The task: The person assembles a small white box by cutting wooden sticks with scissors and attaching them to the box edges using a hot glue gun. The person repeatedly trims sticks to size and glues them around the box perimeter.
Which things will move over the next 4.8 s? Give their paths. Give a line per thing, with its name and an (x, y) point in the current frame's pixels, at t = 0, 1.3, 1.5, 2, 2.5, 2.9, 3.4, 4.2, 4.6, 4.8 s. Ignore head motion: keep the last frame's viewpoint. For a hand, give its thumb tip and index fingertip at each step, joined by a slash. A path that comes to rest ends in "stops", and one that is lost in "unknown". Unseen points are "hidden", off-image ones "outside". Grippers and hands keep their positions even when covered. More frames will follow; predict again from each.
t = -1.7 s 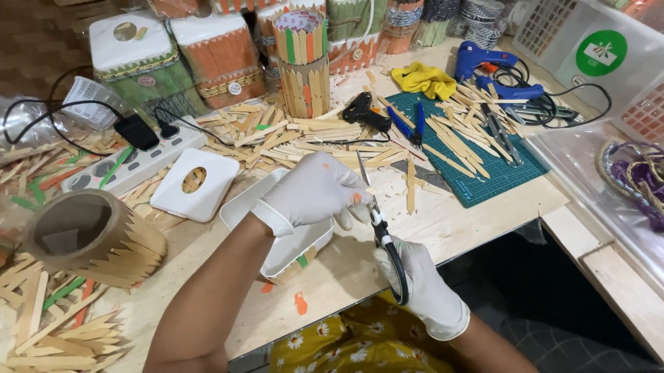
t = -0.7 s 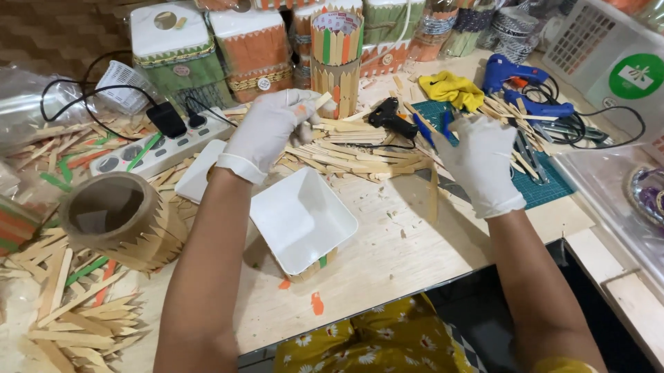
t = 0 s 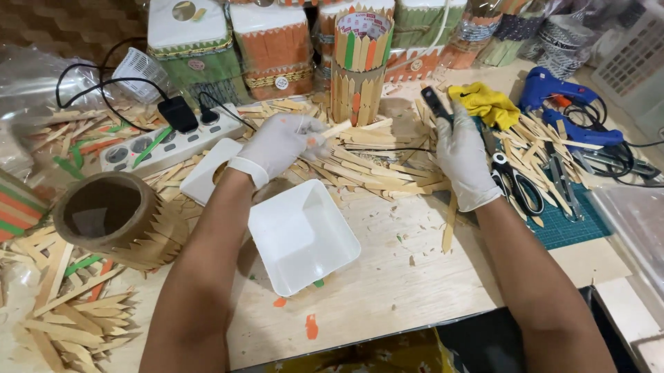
black hot glue gun: (437, 106) (391, 146) (390, 146) (390, 147) (388, 149) (387, 149) (387, 149) (407, 130) (407, 128) (413, 137)
plain wooden stick: (333, 131) (338, 147) (340, 146) (341, 148) (339, 150) (340, 150) (339, 150) (335, 130) (342, 146) (364, 164)
left hand: (318, 143)/(326, 130) (333, 146)/(327, 121) (330, 147)/(326, 120) (332, 149)/(330, 123) (334, 151)/(330, 122) (333, 153)/(330, 124) (334, 154)/(330, 124) (320, 137)/(310, 111) (326, 141)/(332, 96) (344, 170)/(361, 122)
right hand: (442, 119)/(453, 101) (384, 159)/(389, 157) (385, 158)/(389, 157) (385, 159)/(390, 158) (380, 161)/(386, 159) (379, 163)/(385, 160) (380, 162)/(386, 158) (398, 152)/(411, 124) (414, 138)/(420, 116) (398, 162)/(386, 158)

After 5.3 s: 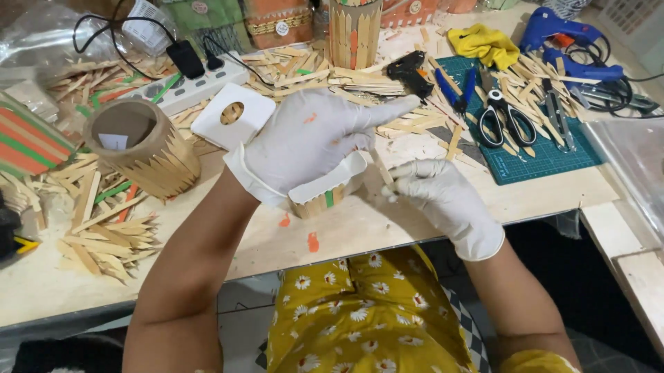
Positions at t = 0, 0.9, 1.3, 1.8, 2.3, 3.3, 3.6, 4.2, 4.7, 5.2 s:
white square box with glued sticks: (328, 186) (344, 162) (343, 164) (342, 161) (340, 161) (342, 165) (349, 171) (274, 165) (332, 166) (337, 170)
plain wooden stick: (381, 169) (377, 191) (359, 183) (357, 184) hidden hidden hidden hidden hidden hidden
left hand: (369, 142)/(367, 139) (371, 198)/(363, 177) (361, 198)/(359, 161) (348, 186)/(353, 162) (345, 184)/(347, 190) (350, 192)/(350, 193) (351, 211)/(347, 214) (308, 207)/(312, 189) (359, 199)/(354, 207) (347, 84)/(344, 74)
right hand: (394, 183)/(389, 174) (399, 208)/(403, 191) (382, 185)/(386, 185) (378, 184)/(379, 183) (401, 184)/(407, 179) (375, 202)/(399, 201) (371, 211)/(396, 211) (377, 174)/(392, 170) (397, 129)/(403, 115) (353, 92)/(352, 83)

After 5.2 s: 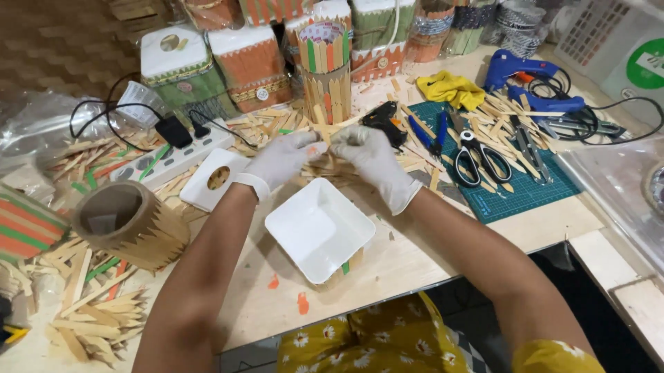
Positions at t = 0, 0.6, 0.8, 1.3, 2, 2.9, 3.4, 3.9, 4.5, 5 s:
black and white scissors: (471, 146) (461, 140) (458, 138) (471, 120) (317, 116) (322, 123) (324, 126) (322, 131) (329, 115) (329, 130)
plain wooden stick: (323, 128) (314, 131) (323, 140) (305, 129) (282, 116) (295, 126) (295, 129) (294, 136) (283, 88) (304, 131)
left hand: (322, 147)/(320, 137) (323, 124)/(322, 135) (326, 134)/(334, 133) (306, 126)/(314, 128) (292, 111)/(284, 82) (298, 120)/(291, 96) (302, 122)/(294, 100) (293, 127)/(291, 108) (276, 95)/(295, 83) (316, 115)/(303, 99)
right hand: (329, 152)/(328, 143) (416, 129)/(443, 136) (451, 144)/(494, 166) (468, 145)/(477, 155) (306, 148)/(311, 135) (318, 148)/(331, 147) (321, 152)/(331, 145) (324, 150)/(332, 149) (323, 139)/(327, 140) (310, 157)/(317, 141)

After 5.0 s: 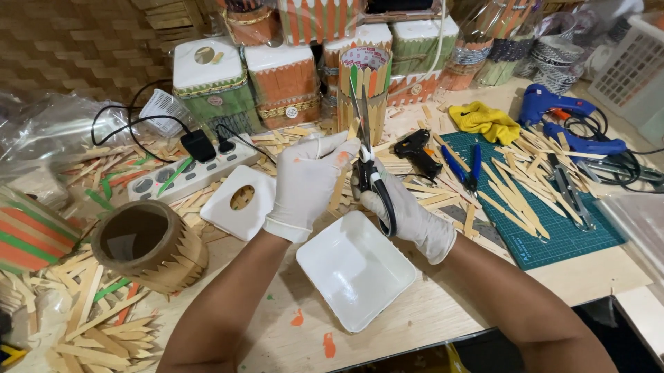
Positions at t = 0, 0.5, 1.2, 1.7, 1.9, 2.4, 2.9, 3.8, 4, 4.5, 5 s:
black and white scissors: (369, 162) (368, 161) (369, 162) (367, 160) (364, 158) (410, 114) (521, 192) (520, 208) stops
white square box with glued sticks: (356, 271) (356, 271) (356, 271) (356, 271) (356, 271) (356, 271) (356, 271) (350, 260) (369, 253) (380, 249) (379, 247)
plain wooden stick: (348, 164) (342, 169) (343, 170) (340, 168) (339, 165) (358, 142) (383, 210) (477, 294) (446, 294) (416, 280) (411, 278)
left hand: (363, 148)/(349, 130) (360, 151)/(347, 133) (358, 150)/(344, 132) (358, 149)/(342, 133) (354, 147)/(341, 131) (365, 154)/(354, 137) (397, 197)/(397, 184) (398, 309)/(381, 296) (402, 294)/(390, 277) (389, 292)/(384, 279) (392, 268)/(382, 279)
right hand: (348, 189)/(354, 172) (357, 193)/(357, 171) (349, 190)/(354, 171) (362, 185)/(360, 169) (359, 180)/(364, 182) (397, 139)/(416, 142) (528, 222)/(554, 206) (492, 306)/(491, 301) (469, 317)/(476, 300) (440, 293)/(448, 286) (430, 289)/(438, 282)

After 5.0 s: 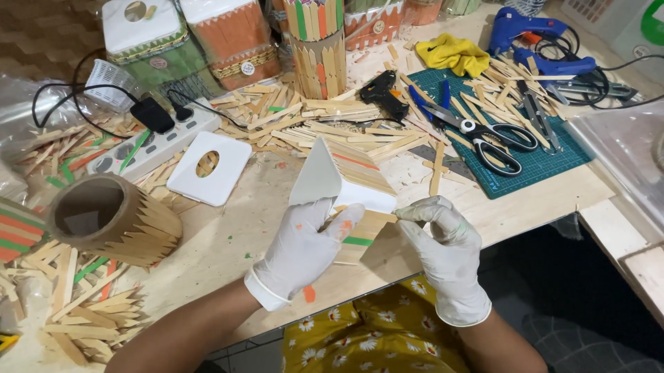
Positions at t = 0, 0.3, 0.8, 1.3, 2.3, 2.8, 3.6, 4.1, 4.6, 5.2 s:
black and white scissors: (477, 132) (477, 132) (474, 129) (470, 127) (367, 262) (359, 256) (367, 249) (408, 236) (414, 241) (401, 252)
white square box with glued sticks: (342, 190) (301, 175) (275, 165) (270, 167) (258, 187) (263, 190) (266, 188) (263, 191) (250, 201) (250, 201)
plain wooden stick: (376, 214) (337, 167) (302, 163) (298, 157) (298, 180) (303, 178) (307, 178) (342, 170) (368, 167) (380, 176)
left hand: (355, 207)/(347, 219) (295, 188)/(298, 202) (280, 183)/(278, 175) (276, 180)/(273, 202) (267, 203)/(276, 185) (272, 201)/(283, 192) (281, 201)/(280, 176) (298, 202)/(292, 181) (311, 170)/(320, 151) (351, 191)/(368, 191)
right hand: (395, 222)/(403, 215) (415, 124)/(414, 120) (435, 109)/(451, 100) (493, 148)/(505, 161) (372, 302)/(387, 286) (366, 295)/(384, 282) (369, 281)/(385, 279) (404, 266)/(423, 270) (410, 276)/(423, 271) (411, 292)/(380, 267)

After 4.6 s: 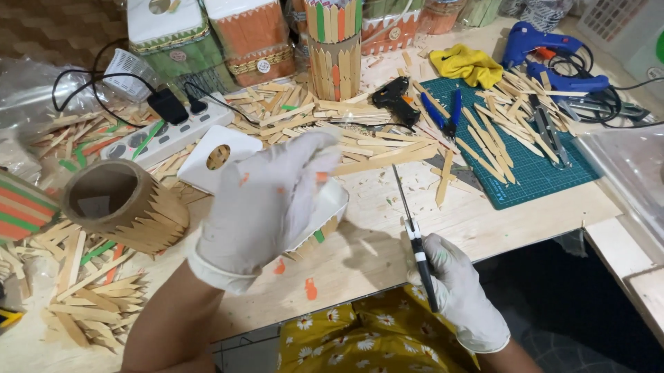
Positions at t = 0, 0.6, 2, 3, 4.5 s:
black and white scissors: (417, 240) (410, 250) (408, 233) (410, 234) (496, 129)
plain wooden stick: (379, 162) (389, 171) (395, 189) (397, 197) (296, 108)
left hand: (322, 161)/(332, 143) (360, 185)/(377, 186) (370, 205)/(383, 222) (383, 209)/(388, 228) (281, 118)/(299, 100)
right hand: (411, 275)/(424, 271) (413, 287)/(383, 264) (404, 270)/(377, 218) (405, 257)/(396, 255) (494, 149)/(526, 150)

